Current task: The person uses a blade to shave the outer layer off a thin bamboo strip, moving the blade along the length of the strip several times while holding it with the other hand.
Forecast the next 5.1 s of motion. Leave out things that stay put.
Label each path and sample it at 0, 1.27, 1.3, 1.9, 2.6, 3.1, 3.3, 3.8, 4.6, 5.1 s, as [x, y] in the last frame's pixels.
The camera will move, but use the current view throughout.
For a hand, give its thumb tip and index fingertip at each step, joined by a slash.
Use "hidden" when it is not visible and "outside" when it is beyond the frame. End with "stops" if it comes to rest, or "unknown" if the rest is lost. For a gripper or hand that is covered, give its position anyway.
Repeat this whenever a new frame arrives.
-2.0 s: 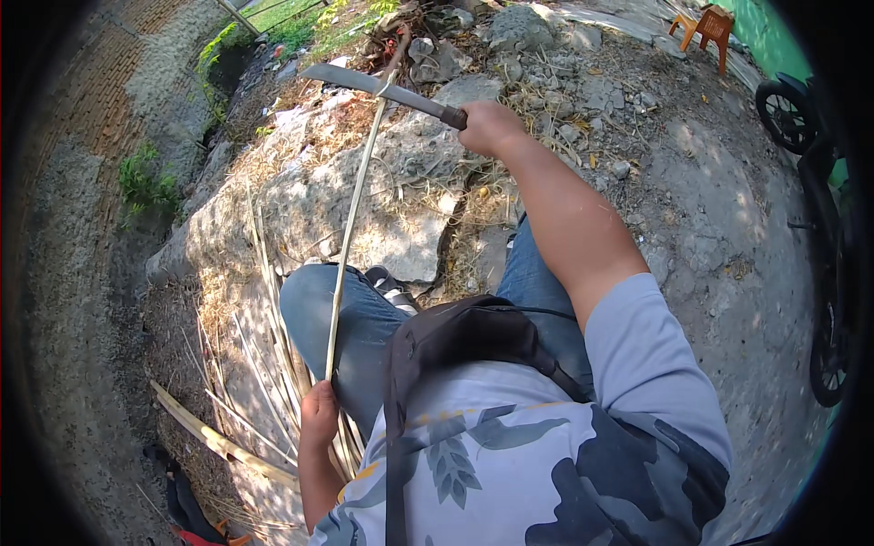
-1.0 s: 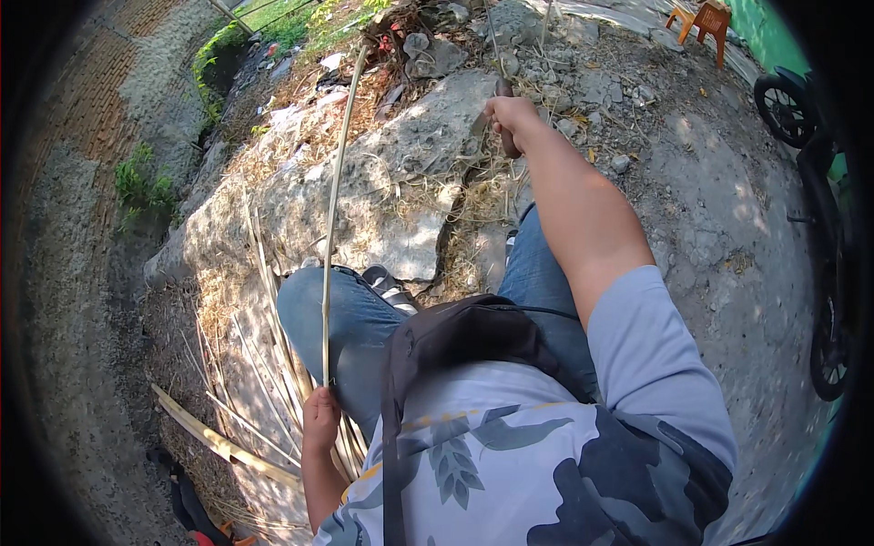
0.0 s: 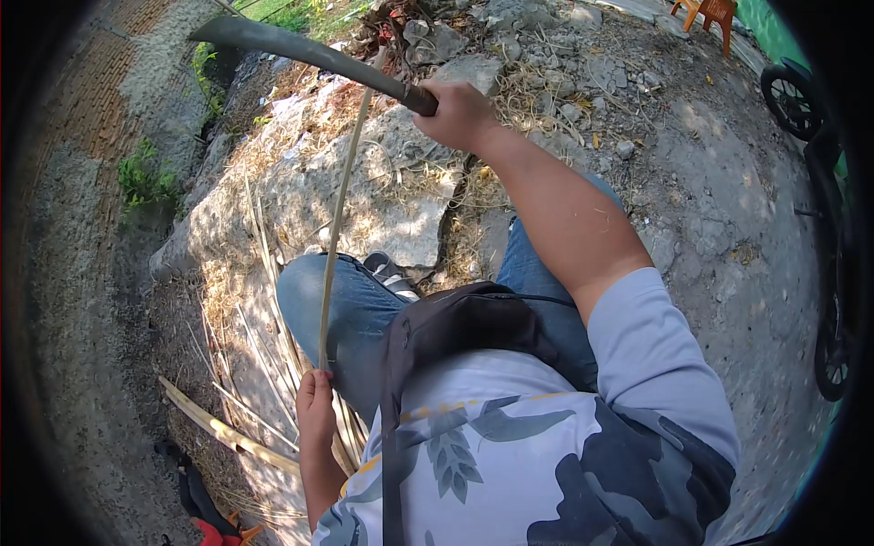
machete with dark wooden handle: [328, 59] [350, 109] [355, 110] [316, 196] [320, 193] [334, 180] [338, 216] [346, 142] [346, 122] [381, 75]
long thin bamboo strip: [337, 218] [338, 218] [340, 217] [333, 210] [332, 208] [340, 203] [340, 205] [343, 203] [349, 200] [355, 193]
right hand: [420, 111]/[420, 99] [425, 148]/[426, 142] [430, 146]/[429, 139] [411, 178]/[404, 170] [414, 171]/[408, 164] [421, 171]/[417, 163] [426, 176]/[419, 165] [438, 151]/[439, 144] [440, 141]/[442, 129] [462, 113]/[461, 104]

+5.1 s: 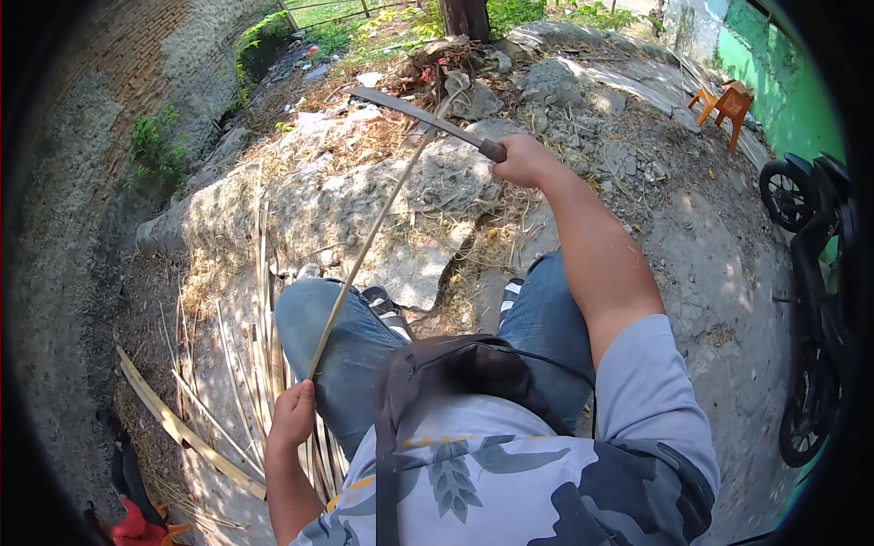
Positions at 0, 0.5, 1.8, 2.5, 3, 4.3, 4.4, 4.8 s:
machete with dark wooden handle: [432, 119] [370, 242] [381, 172] [399, 150] [392, 145] [331, 278] [335, 237] [358, 210]
long thin bamboo strip: [378, 222] [377, 225] [360, 222] [359, 222] [350, 221] [344, 223] [343, 220] [351, 223]
right hand: [496, 173]/[495, 165] [460, 225]/[453, 216] [468, 199]/[465, 190] [474, 191]/[472, 182] [466, 191]/[465, 181] [415, 252]/[409, 246] [432, 231]/[426, 223] [451, 217]/[445, 210]

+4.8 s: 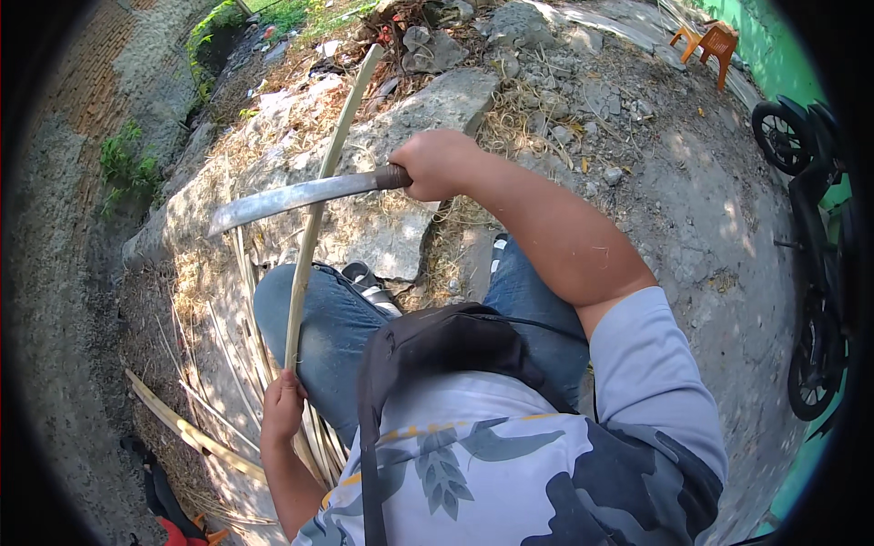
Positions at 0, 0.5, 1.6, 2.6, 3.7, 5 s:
machete with dark wooden handle: [317, 191] [362, 127] [324, 226] [336, 192] [404, 81] [433, 82]
long thin bamboo strip: [317, 205] [329, 208] [325, 203] [326, 201] [343, 205] [333, 193]
right hand: [419, 183]/[412, 176] [448, 150]/[445, 142] [419, 193]/[411, 189] [437, 165]/[429, 159] [477, 124]/[479, 115] [449, 127]/[464, 129]

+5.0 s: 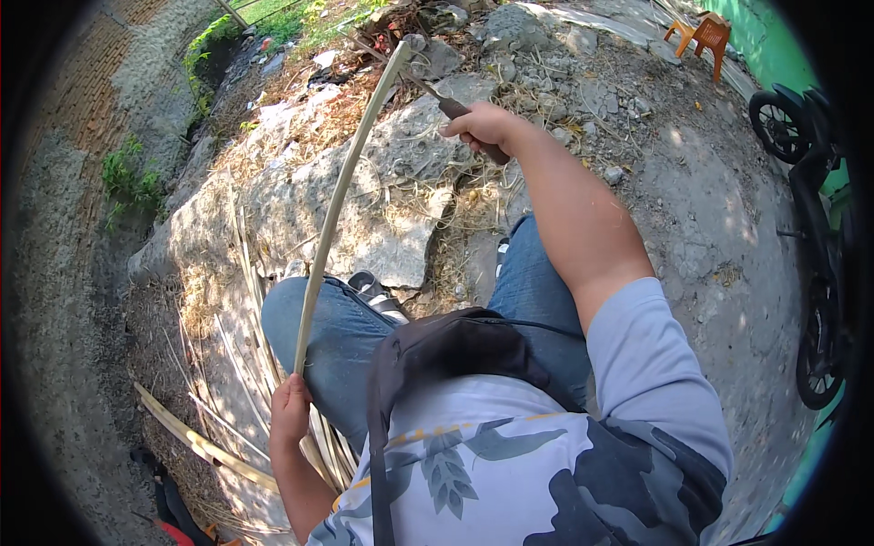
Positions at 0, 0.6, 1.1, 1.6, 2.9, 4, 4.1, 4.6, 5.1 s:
machete with dark wooden handle: [429, 90] [513, 45] [421, 27] [340, 131] [309, 174] [301, 175] [302, 177] [307, 178] [313, 176]
long thin bamboo strip: [335, 205] [328, 189] [293, 176] [335, 201] [339, 311] [334, 305] [336, 309] [335, 305] [339, 314]
left hand: [293, 373]/[308, 399] [300, 383]/[315, 395] [286, 359]/[304, 379] [296, 353]/[306, 366] unknown
right hand: [446, 134]/[461, 136] [492, 65]/[495, 83] [455, 92]/[472, 94] [436, 157]/[431, 141] [379, 219]/[376, 201] [379, 212]/[372, 196] [381, 214]/[374, 199] [383, 210]/[375, 196] [387, 210]/[383, 197]

